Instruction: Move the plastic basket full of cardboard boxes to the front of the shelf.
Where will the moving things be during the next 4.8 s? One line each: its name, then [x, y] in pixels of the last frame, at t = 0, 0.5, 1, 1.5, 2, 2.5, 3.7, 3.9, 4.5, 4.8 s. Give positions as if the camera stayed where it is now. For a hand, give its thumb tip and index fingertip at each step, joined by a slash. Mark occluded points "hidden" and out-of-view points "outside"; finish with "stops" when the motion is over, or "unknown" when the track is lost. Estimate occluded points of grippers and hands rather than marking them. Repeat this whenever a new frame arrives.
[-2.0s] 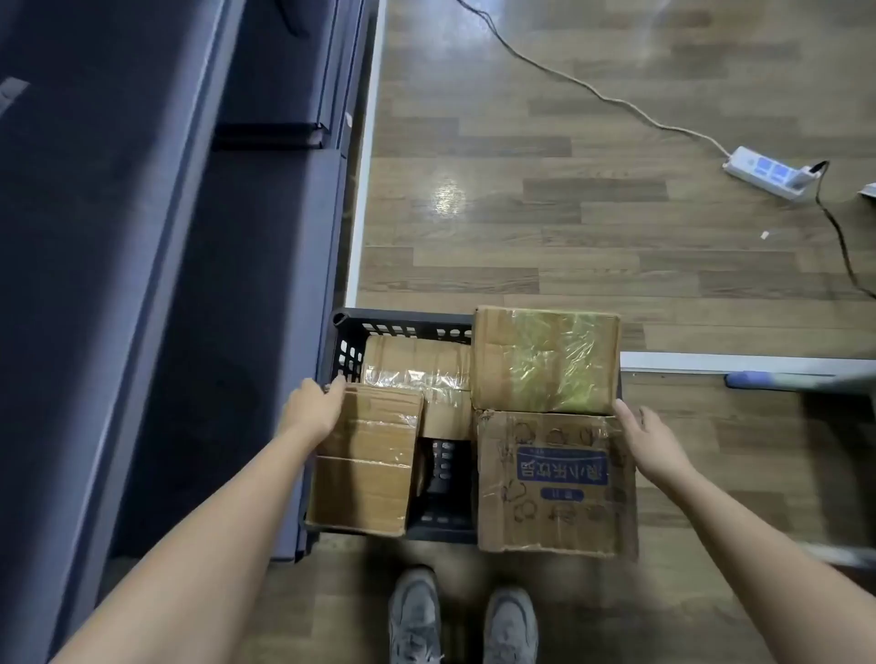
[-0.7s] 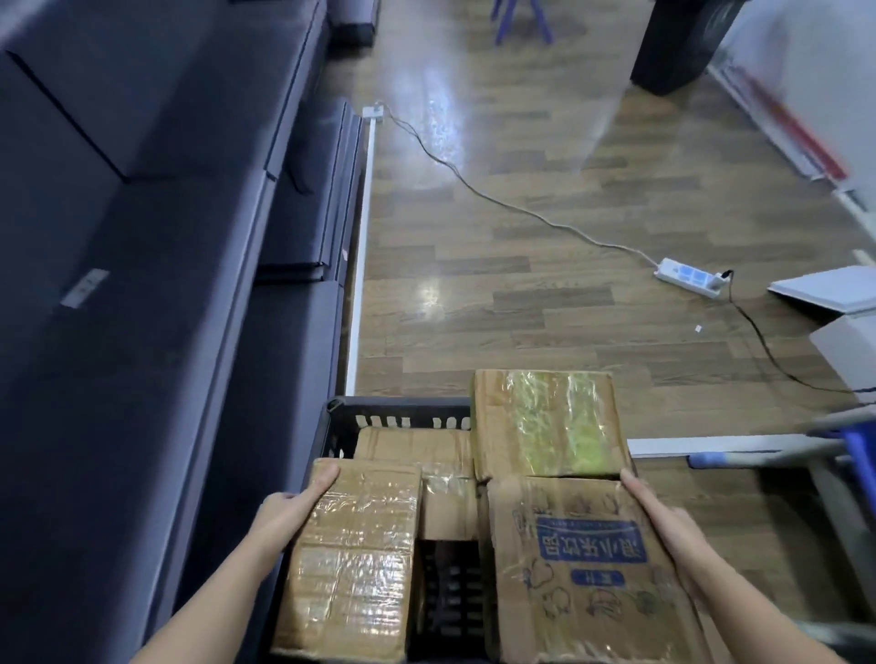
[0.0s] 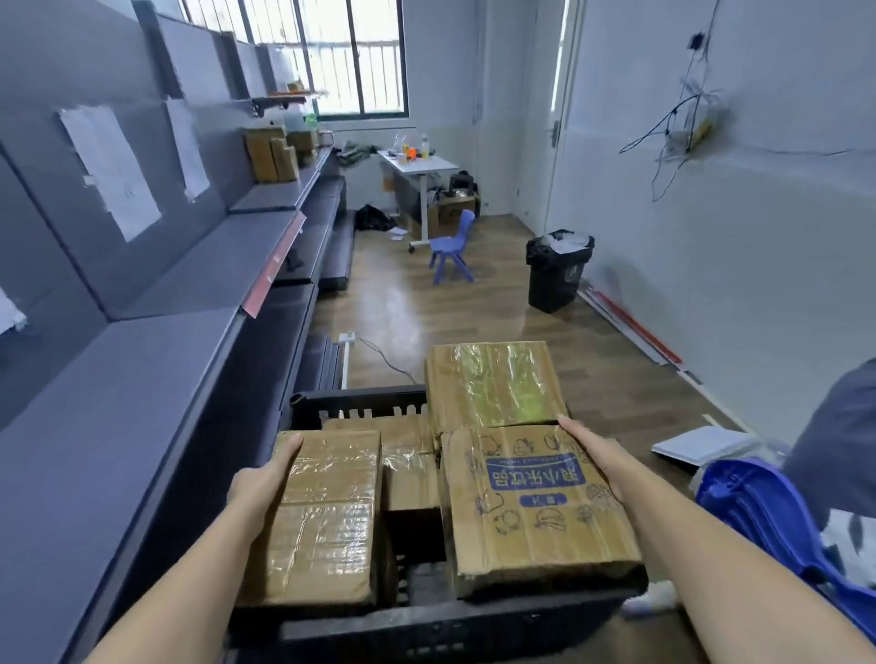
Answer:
black plastic basket: [431, 534] [451, 454] [424, 350] [394, 249] [396, 208] [391, 190] [400, 159] [395, 158] [381, 155] [377, 158]
cardboard box with blue print: [537, 507] [569, 393] [511, 293] [456, 218] [435, 186] [424, 170] [418, 142] [411, 144] [393, 139] [386, 140]
cardboard box with yellow-green tape: [495, 387] [509, 282] [476, 229] [440, 179] [423, 165] [419, 156] [410, 136] [404, 138] [380, 137] [367, 141]
long plain box with clear tape: [315, 518] [319, 407] [329, 308] [330, 220] [350, 192] [356, 170] [374, 149] [371, 150] [359, 154] [356, 162]
left hand: [305, 428]/[282, 475] [302, 320]/[269, 358] [316, 251]/[295, 287] [321, 184]/[294, 212] [342, 174]/[331, 196] [353, 157]/[346, 179] [363, 139]/[357, 156] [361, 141]/[355, 157] [347, 141]/[341, 159] [344, 149]/[342, 165]
right hand: [548, 416]/[560, 446] [583, 304]/[576, 336] [535, 245]/[533, 263] [482, 190]/[480, 205] [452, 168]/[451, 179] [438, 156]/[438, 164] [425, 135]/[425, 142] [418, 137]/[417, 144] [395, 138]/[396, 142] [381, 141]/[384, 146]

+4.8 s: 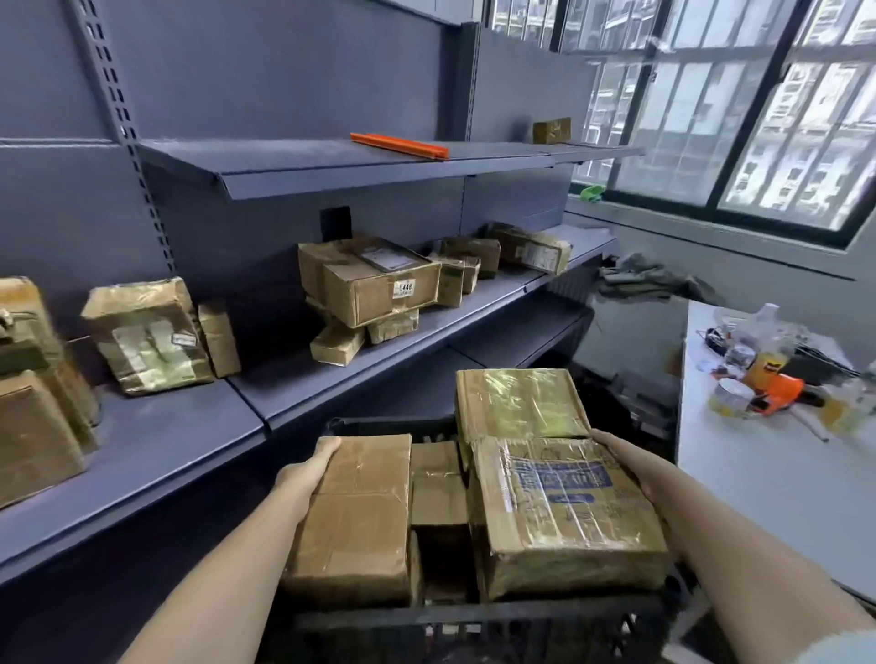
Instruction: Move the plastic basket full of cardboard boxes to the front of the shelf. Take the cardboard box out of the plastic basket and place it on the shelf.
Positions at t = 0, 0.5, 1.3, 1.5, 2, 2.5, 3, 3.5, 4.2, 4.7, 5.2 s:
black plastic basket: [463, 561] [443, 567] [442, 537] [453, 536] [433, 579] [428, 619] [432, 654] [432, 655] outside stops
cardboard box with blue print: [568, 513] [521, 483] [474, 467] [479, 465] [478, 515] [469, 566] [468, 599] [466, 604] stops
cardboard box with yellow-green tape: [520, 405] [459, 390] [401, 408] [402, 412] [410, 461] [411, 516] [416, 553] [416, 558] [425, 564] stops
long plain box with clear tape: [350, 518] [310, 552] [308, 613] [327, 623] [338, 661] outside outside outside outside stops
left hand: [343, 430]/[321, 471] [281, 467]/[277, 514] [272, 525]/[251, 592] [285, 540]/[276, 611] [299, 581]/[284, 650] [321, 639]/outside outside outside [377, 648]/outside [452, 621]/[423, 631] [457, 630]/[441, 629]
right hand: [588, 434]/[587, 467] [522, 405]/[525, 432] [460, 404]/[466, 431] [459, 406]/[467, 431] [461, 455]/[472, 479] [456, 510]/[468, 533] [457, 548]/[466, 566] [455, 554]/[463, 572] [470, 559]/[476, 559] [485, 585]/[488, 587] [484, 588]/[484, 581]

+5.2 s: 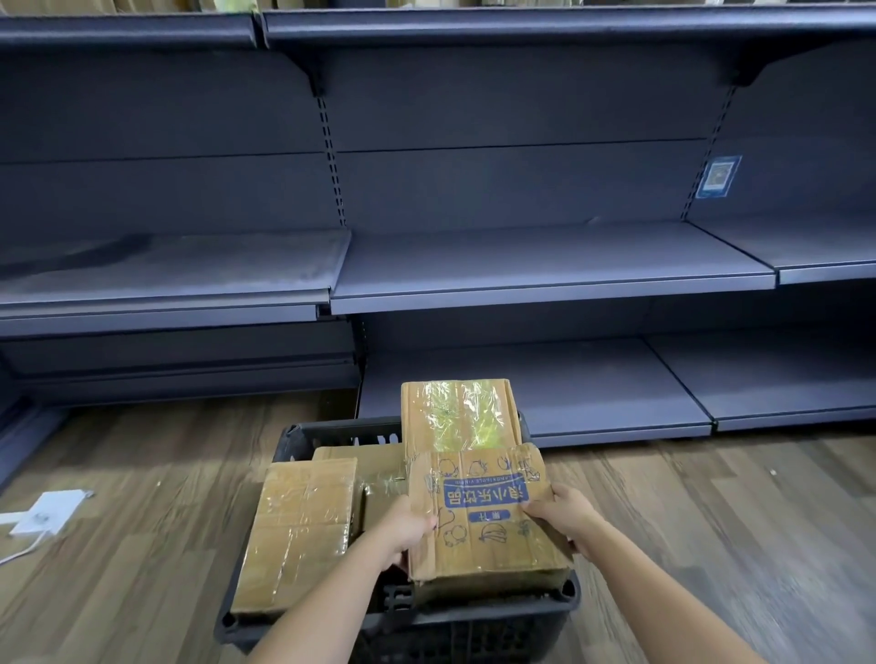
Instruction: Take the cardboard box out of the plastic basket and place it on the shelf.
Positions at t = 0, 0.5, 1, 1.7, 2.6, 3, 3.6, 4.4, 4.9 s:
cardboard box with blue print: [486, 520] [474, 451] [437, 318] [399, 259] stops
cardboard box with yellow-green tape: [460, 416] [460, 416] [460, 416] [460, 416] [460, 416] [456, 424] [459, 426] [450, 335] [415, 206]
left hand: [437, 520]/[425, 507] [416, 429]/[410, 431] [404, 316]/[365, 286] [364, 267]/[349, 237] [386, 336]/[367, 316] [420, 428]/[389, 413] [427, 446]/[407, 441] [402, 339]/[388, 334] [367, 198]/[352, 192]
right hand: [521, 506]/[531, 500] [516, 436]/[531, 440] [480, 353]/[490, 322] [447, 278]/[458, 269] [475, 345]/[490, 327] [497, 430]/[512, 418] [489, 441]/[517, 428] [492, 343]/[513, 342] [454, 205]/[482, 206]

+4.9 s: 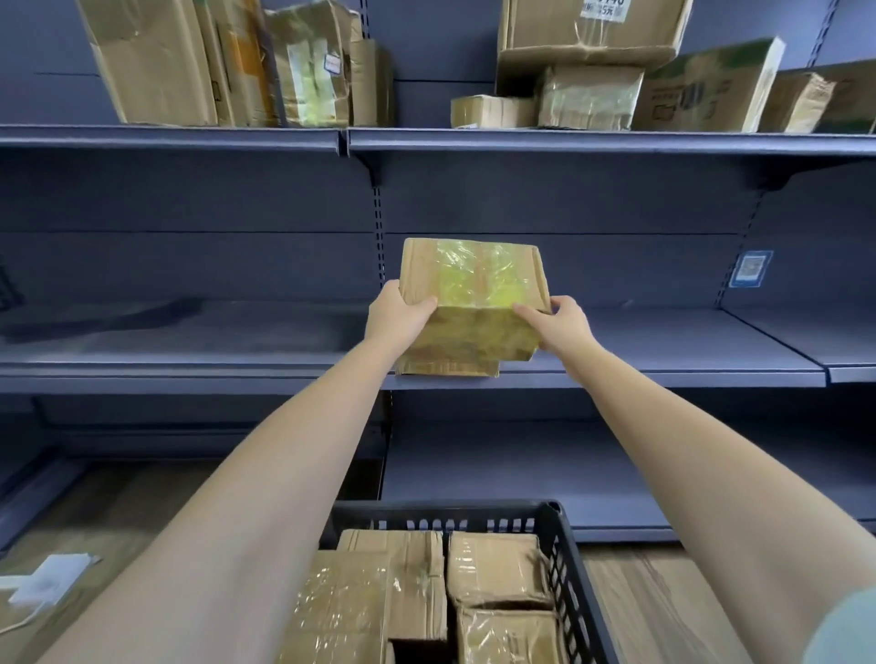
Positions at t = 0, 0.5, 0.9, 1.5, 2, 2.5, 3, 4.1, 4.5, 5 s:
cardboard box with yellow-green tape: [474, 298] [459, 284] stops
taped box with handwritten 4415 label: [509, 638] [509, 638] [509, 638] [509, 638] outside [518, 660] [524, 578] [486, 554] [460, 566] [459, 581]
left hand: [433, 293]/[416, 285] [412, 299]/[396, 254] [420, 310]/[390, 273] [470, 518]/[458, 503] [484, 645]/[466, 644] [468, 645]/[467, 637] [454, 528]/[457, 562] [441, 506]/[395, 489] [422, 496]/[428, 478] [434, 503]/[424, 444]
right hand: [515, 303]/[538, 301] [496, 302]/[504, 279] [498, 323]/[531, 293] [550, 534]/[558, 518] [549, 640]/[554, 651] [568, 622]/[567, 614] [601, 501]/[592, 531] [564, 549]/[561, 559] [522, 560]/[552, 486] [498, 558]/[507, 563]

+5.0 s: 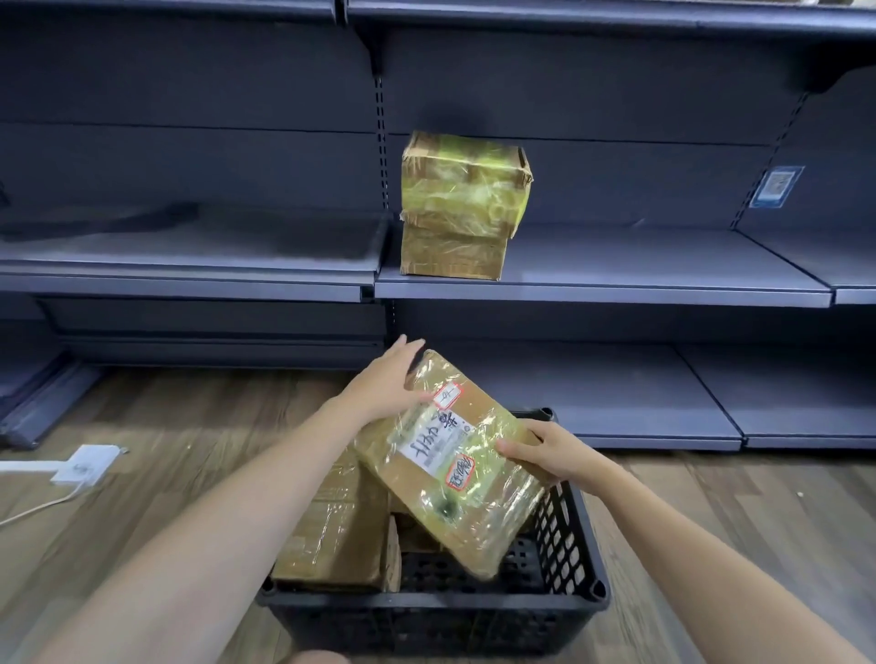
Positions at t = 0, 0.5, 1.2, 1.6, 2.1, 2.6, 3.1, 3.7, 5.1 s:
taped box with handwritten 4415 label: [456, 460] [448, 440] [350, 452] [349, 464] [338, 457] stops
small brown box with white shipping label: [483, 511] [483, 511] [483, 511] [483, 511] [483, 511] [500, 452] [529, 428] [568, 413] [508, 491]
left hand: [434, 393]/[426, 342] [421, 384]/[411, 379] [341, 423]/[284, 402] [331, 437]/[302, 406] [485, 430]/[477, 427] [476, 458]/[458, 455] [472, 411]/[463, 419] [503, 417]/[496, 415] [466, 503]/[462, 492]
right hand: [493, 440]/[501, 445] [486, 391]/[511, 351] [399, 426]/[394, 409] [391, 434]/[393, 414] [536, 448]/[549, 448] [525, 463]/[534, 455] [546, 416]/[561, 425] [614, 402]/[605, 400] [541, 494]/[547, 490]

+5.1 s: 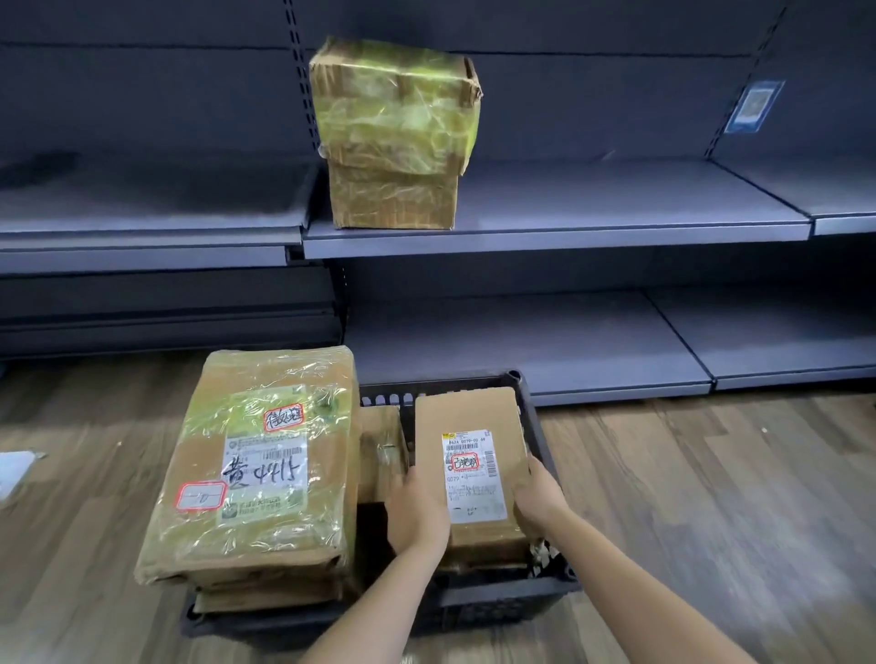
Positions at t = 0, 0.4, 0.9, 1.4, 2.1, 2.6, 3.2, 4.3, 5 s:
taped box with handwritten 4415 label: [257, 468] [257, 468] [257, 468] [257, 468] [278, 461] [465, 435] [477, 459] stops
small brown box with white shipping label: [472, 475] [472, 479] [466, 487] [457, 550] stops
long plain box with clear tape: [267, 591] [267, 591] [267, 591] [267, 591] [267, 591] [267, 591] [267, 591] [267, 591] [270, 503]
left hand: [427, 490]/[423, 476] [438, 514]/[437, 481] [452, 512]/[460, 498] [439, 400]/[440, 374] [204, 464]/[190, 459] [412, 431]/[398, 424] [437, 472]/[441, 460] [289, 463]/[284, 435] [246, 475]/[233, 477]
right hand: [510, 472]/[517, 464] [495, 508]/[497, 479] [483, 497]/[477, 489] [487, 403]/[480, 411] [351, 462]/[330, 451] [520, 415]/[518, 414] [527, 474]/[525, 446] [405, 472]/[404, 434] [339, 477]/[344, 449]

